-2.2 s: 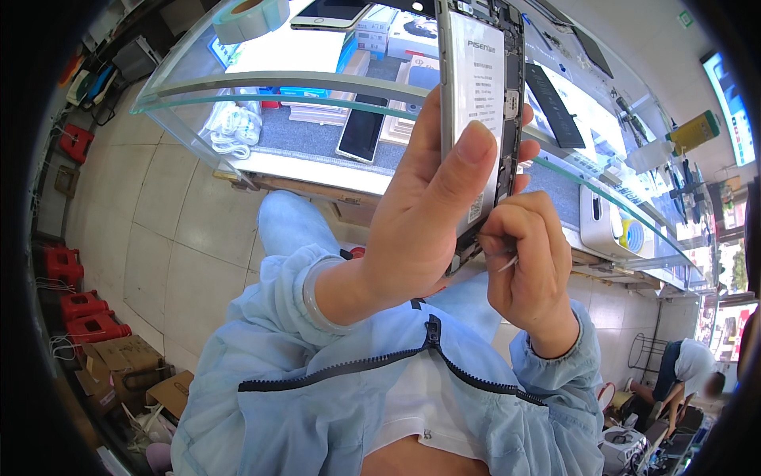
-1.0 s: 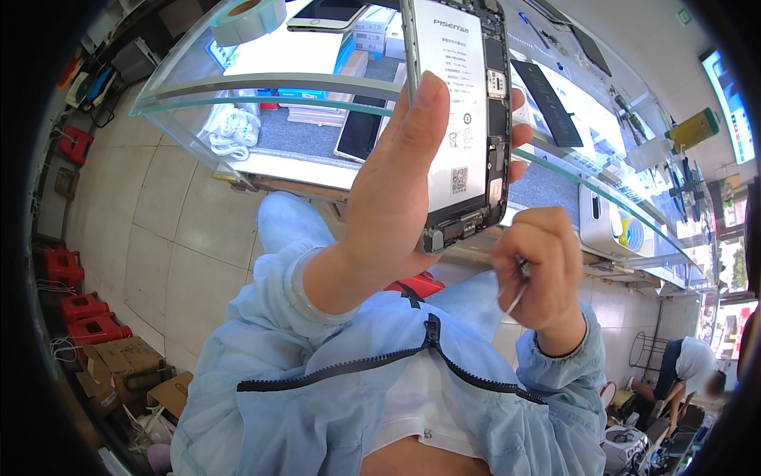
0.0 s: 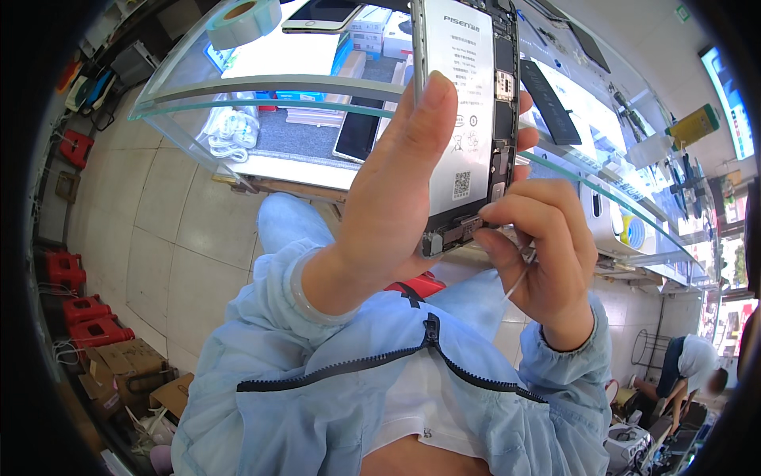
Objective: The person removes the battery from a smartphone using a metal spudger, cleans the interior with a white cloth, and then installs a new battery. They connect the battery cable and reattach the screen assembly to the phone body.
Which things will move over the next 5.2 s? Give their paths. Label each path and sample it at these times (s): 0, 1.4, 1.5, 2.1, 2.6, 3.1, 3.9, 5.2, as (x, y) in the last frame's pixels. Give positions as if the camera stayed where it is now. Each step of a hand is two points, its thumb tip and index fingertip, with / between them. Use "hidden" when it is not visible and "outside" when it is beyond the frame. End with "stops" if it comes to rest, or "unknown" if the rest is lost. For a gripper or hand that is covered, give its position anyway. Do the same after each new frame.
opened smartphone body: (467, 117) (476, 129) (478, 131) (486, 135) (493, 139) (497, 142) (499, 147) (509, 142)
white phone battery: (460, 107) (466, 120) (468, 122) (477, 128) (484, 133) (489, 135) (492, 139) (500, 136)
metal tweezers: (523, 271) (538, 258) (528, 251) (509, 242) (521, 251) (520, 255) (517, 255) (525, 252)
left hand: (412, 58)/(497, 71) (414, 59)/(516, 91) (416, 61)/(518, 93) unknown
right hand: (480, 233)/(495, 211) (541, 274)/(547, 246) (533, 270)/(537, 240) (540, 269)/(524, 230) (529, 262)/(540, 246) (529, 274)/(541, 255) (525, 267)/(534, 254) (530, 260)/(540, 251)

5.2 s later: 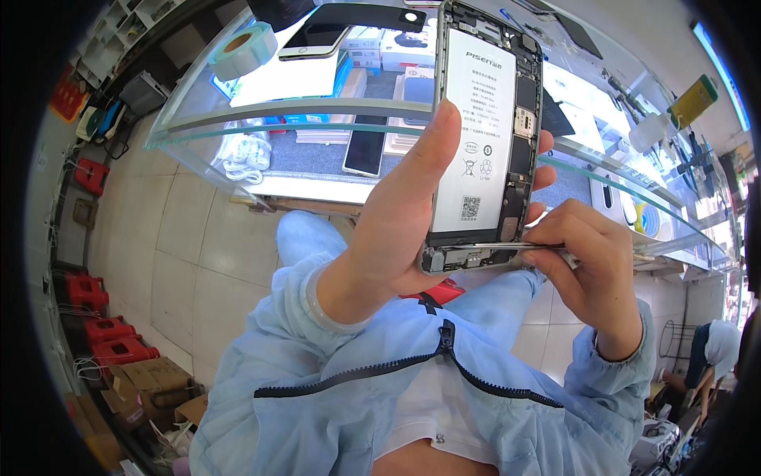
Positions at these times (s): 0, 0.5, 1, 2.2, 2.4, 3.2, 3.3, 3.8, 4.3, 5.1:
opened smartphone body: (485, 140) (483, 141) (483, 140) (479, 131) (471, 123) (459, 94) (452, 84) (335, 5) outside (471, 120)
white phone battery: (476, 136) (474, 137) (474, 133) (471, 128) (463, 121) (448, 91) (441, 81) (322, 4) outside (464, 118)
metal tweezers: (523, 246) (517, 247) (515, 245) (506, 230) (498, 227) (488, 267) (484, 273) (472, 309) (484, 325) (564, 158)
white adhesive strip: hidden hidden hidden (457, 232) (455, 224) (443, 227) (437, 228) (393, 194) (453, 350) (518, 132)
left hand: (435, 91)/(521, 108) (429, 87)/(514, 106) (422, 83)/(513, 104) (439, 88)/(506, 100) (432, 85)/(495, 88) (433, 53)/(493, 64) (427, 46)/(487, 53) outside outside (432, 80)/(495, 83)
right hand: (530, 254)/(537, 244) (526, 260)/(529, 236) (527, 250)/(533, 235) (499, 236)/(515, 229) (485, 229)/(508, 229) (476, 270)/(517, 253) (471, 282)/(513, 261) (461, 314)/(500, 294) (486, 325)/(518, 305) (539, 196)/(557, 177)

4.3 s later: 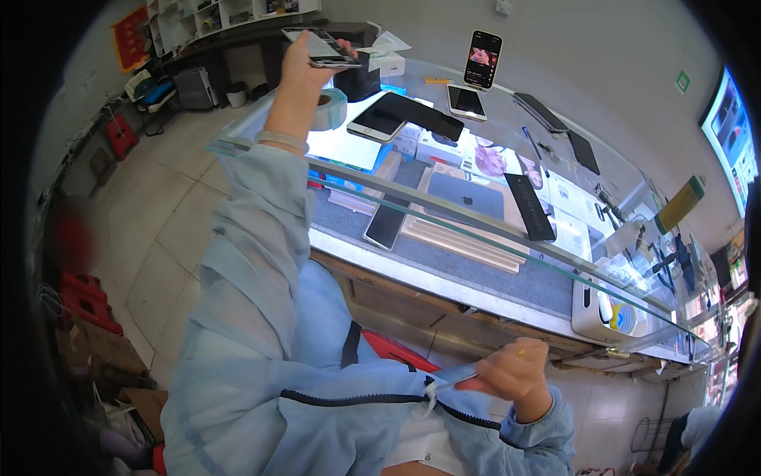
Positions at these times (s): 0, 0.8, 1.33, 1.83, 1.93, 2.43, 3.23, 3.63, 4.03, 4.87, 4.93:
opened smartphone body: (323, 48) (478, 219) (470, 242) (478, 240) (476, 240) (474, 250) (439, 237) (408, 223) (409, 224) (418, 229) (416, 229)
white phone battery: (319, 45) (473, 217) (468, 243) (473, 251) (473, 249) (487, 257) (595, 257) (584, 220) (571, 216) stops
metal tweezers: (459, 380) (541, 254) (525, 252) (513, 280) (520, 273) (530, 261) (634, 277) (605, 200) (589, 194) (603, 209) hidden
white adhesive strip: (429, 396) (510, 233) (514, 210) (512, 254) (517, 241) (536, 234) (660, 261) hidden hidden (593, 155) (586, 149)
left hand: (308, 30)/(331, 36) (459, 187)/(502, 194) (485, 274)/(484, 228) (486, 296)/(480, 226) (481, 283)/(480, 225) (478, 261)/(486, 232) (414, 218)/(464, 213) (368, 201)/(424, 194) (374, 204)/(430, 201) (378, 210)/(444, 209) (376, 212)/(441, 210)
right hand: (460, 380)/(490, 367) (517, 281)/(533, 269) (486, 277)/(506, 256) (479, 277)/(502, 257) (484, 276)/(505, 254) (510, 267)/(513, 244) (596, 254)/(622, 243) (585, 209)/(598, 196) (580, 202)/(587, 205) (599, 149)/(597, 149) (593, 144)/(592, 145)

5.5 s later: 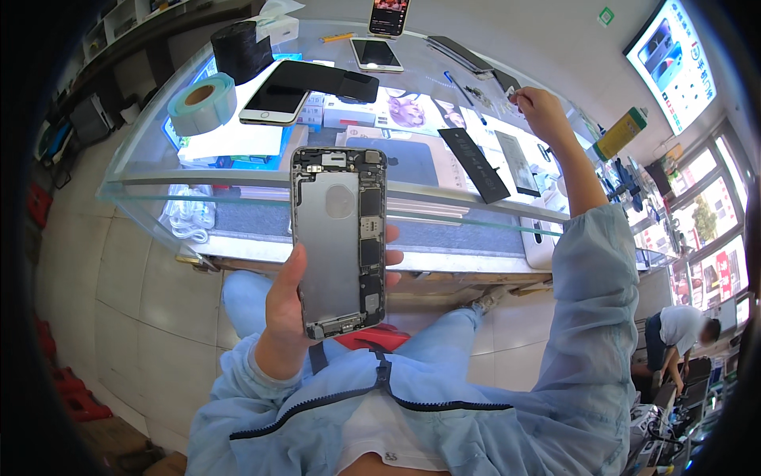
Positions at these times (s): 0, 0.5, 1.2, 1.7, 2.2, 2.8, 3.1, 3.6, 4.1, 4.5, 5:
opened smartphone body: (339, 242) (342, 240) (348, 241) (351, 242) (349, 241) (330, 241) (336, 238) (353, 241) (386, 234) (393, 238) (398, 238)
white adhesive strip: (512, 95) (507, 98) (517, 98) (510, 106) (514, 104) (497, 107) (496, 105) (507, 109) (496, 96) (505, 96) hidden
left hand: (290, 237)/(364, 209) (290, 231)/(363, 206) (293, 231)/(368, 206) (298, 235)/(375, 210) (289, 236)/(369, 211) (276, 233)/(342, 203) (277, 231)/(346, 203) (297, 234)/(377, 210) (334, 220)/(411, 204) (350, 220)/(417, 208) (357, 222)/(422, 210)
right hand: (515, 95)/(513, 98) (519, 100)/(515, 101) (526, 100)/(521, 99) (523, 108)/(518, 107) (522, 111)/(518, 104) (508, 111)/(505, 107) (509, 111)/(502, 105) (515, 114)/(511, 106) (500, 96)/(500, 95) (510, 93)/(509, 101) (523, 81)/(520, 90)

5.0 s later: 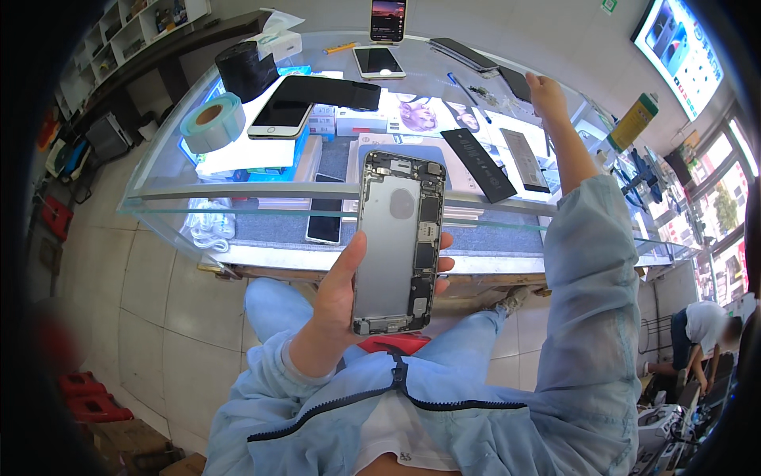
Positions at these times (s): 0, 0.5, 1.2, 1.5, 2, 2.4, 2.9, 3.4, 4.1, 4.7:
opened smartphone body: (398, 242) (409, 242) (418, 239) (408, 238) (415, 243) (428, 245) (505, 261) (537, 264) (503, 260) (479, 265)
white cloth: hidden hidden hidden hidden hidden hidden (616, 184) (602, 174) (525, 245) (472, 249)
left hand: (355, 227)/(424, 213) (362, 224)/(434, 213) (367, 217)/(438, 206) (363, 228)/(428, 196) (367, 285)/(426, 216) (392, 291)/(432, 226) (464, 267)/(512, 239) (513, 244)/(545, 253) (477, 263)/(510, 248) (449, 288)/(475, 248)
right hand: (528, 76)/(527, 85) (599, 166)/(600, 151) (504, 198)/(514, 177) (484, 229)/(496, 206) (431, 301)/(464, 243) (433, 300)/(460, 259) (617, 195)/(623, 188) (610, 175)/(610, 167) (542, 248)/(553, 232) (480, 265)/(482, 244)

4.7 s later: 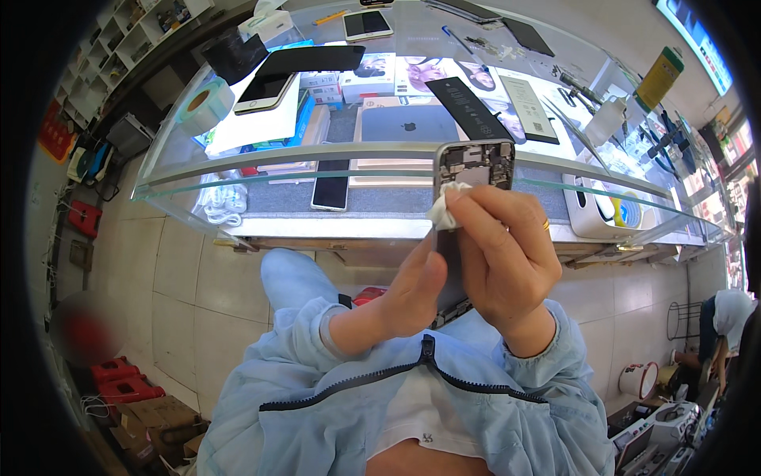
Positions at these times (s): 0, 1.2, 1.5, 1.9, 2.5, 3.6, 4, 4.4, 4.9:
opened smartphone body: (466, 226) (444, 212) (458, 223) (465, 225) (429, 173) (395, 177) (382, 177) (371, 175) (378, 173)
white cloth: (449, 206) (451, 184) (463, 184) (468, 186) (425, 255) (586, 129) (588, 146) (588, 146) hidden
black phone battery: (468, 111) (468, 111) (468, 111) (468, 111) (468, 111) (468, 111) (468, 111) (471, 112) (493, 120)
left hand: (420, 251)/(468, 207) (392, 226)/(457, 185) (406, 236)/(469, 201) (408, 220)/(473, 204) (371, 150)/(465, 158) (324, 157)/(425, 140) (307, 164)/(403, 135) (303, 170)/(399, 128) (310, 176)/(407, 129)
right hand: (463, 225)/(458, 199) (467, 201)/(466, 176) (478, 201)/(477, 180) (480, 205)/(481, 184) (442, 262)/(434, 252) (595, 149)/(596, 133) (516, 135)/(526, 120) (480, 138)/(505, 124) (497, 143)/(518, 123)

